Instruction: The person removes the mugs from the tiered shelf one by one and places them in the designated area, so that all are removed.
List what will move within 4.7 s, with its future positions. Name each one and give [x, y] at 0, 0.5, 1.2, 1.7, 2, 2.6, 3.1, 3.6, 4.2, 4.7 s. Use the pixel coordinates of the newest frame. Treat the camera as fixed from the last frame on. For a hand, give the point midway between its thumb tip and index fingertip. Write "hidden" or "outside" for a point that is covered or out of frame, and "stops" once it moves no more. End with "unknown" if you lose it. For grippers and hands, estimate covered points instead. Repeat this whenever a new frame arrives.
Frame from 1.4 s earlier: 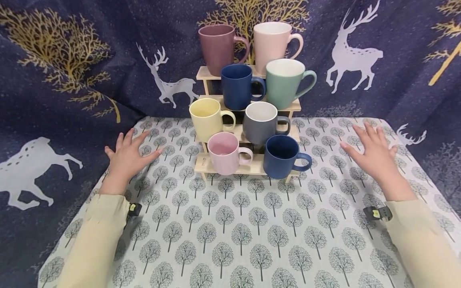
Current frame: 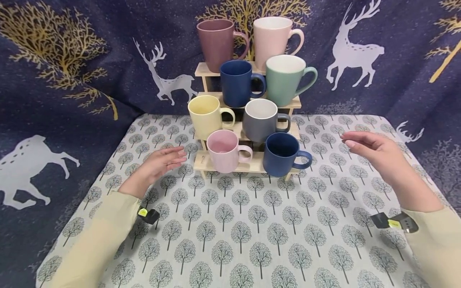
dark blue mug: [281, 154] [281, 154] [281, 154] [281, 154] [281, 154] [281, 154] [281, 154] [281, 154] [291, 156] [307, 156]
left hand: [181, 150] [188, 157] [194, 162] stops
right hand: [346, 140] [329, 149] [312, 155] [307, 156] [306, 157] [304, 159] [304, 159] [306, 159] [317, 162] [335, 163]

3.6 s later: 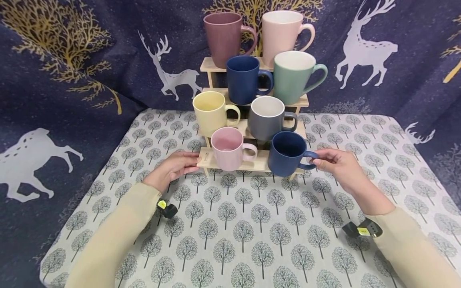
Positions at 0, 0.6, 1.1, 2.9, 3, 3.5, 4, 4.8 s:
dark blue mug: [287, 154] [298, 156] [314, 156] hidden [379, 101] [378, 97] [378, 100] hidden
right hand: [312, 160] [324, 164] [343, 165] unknown

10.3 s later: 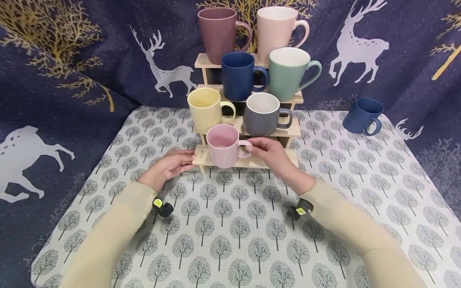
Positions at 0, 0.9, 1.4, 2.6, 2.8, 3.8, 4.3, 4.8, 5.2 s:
small pink mug: [223, 146] [223, 146] [240, 159] [322, 141] [332, 123] [324, 102] [315, 106] stops
right hand: [246, 146] [248, 149] [267, 158] [354, 147] [364, 130] [344, 107] [331, 111] [326, 114] [325, 115]

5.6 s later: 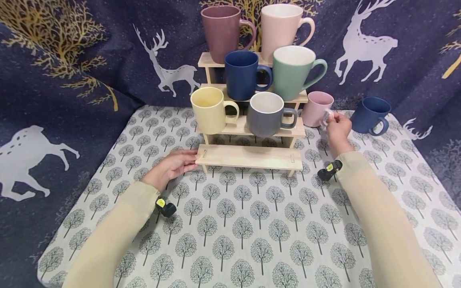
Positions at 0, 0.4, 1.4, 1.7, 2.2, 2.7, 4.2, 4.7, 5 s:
gray mug with white interior: [265, 114] [265, 114] [265, 114] [265, 114] [265, 114] [265, 114] [265, 114] [268, 113] [276, 115]
right hand: [330, 115] [328, 116] [332, 113] [336, 111] [331, 117] [312, 118] [292, 115] [294, 114] [305, 114]

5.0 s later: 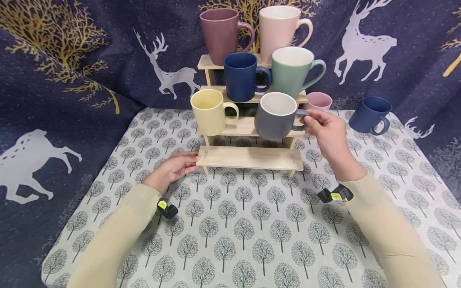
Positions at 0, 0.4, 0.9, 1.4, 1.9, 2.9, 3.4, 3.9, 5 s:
gray mug with white interior: [276, 116] [305, 116] [332, 114] [358, 115] [363, 123] [362, 131] stops
right hand: [304, 115] [334, 118] [364, 118] [389, 123] [395, 131] [388, 140] [383, 139] stops

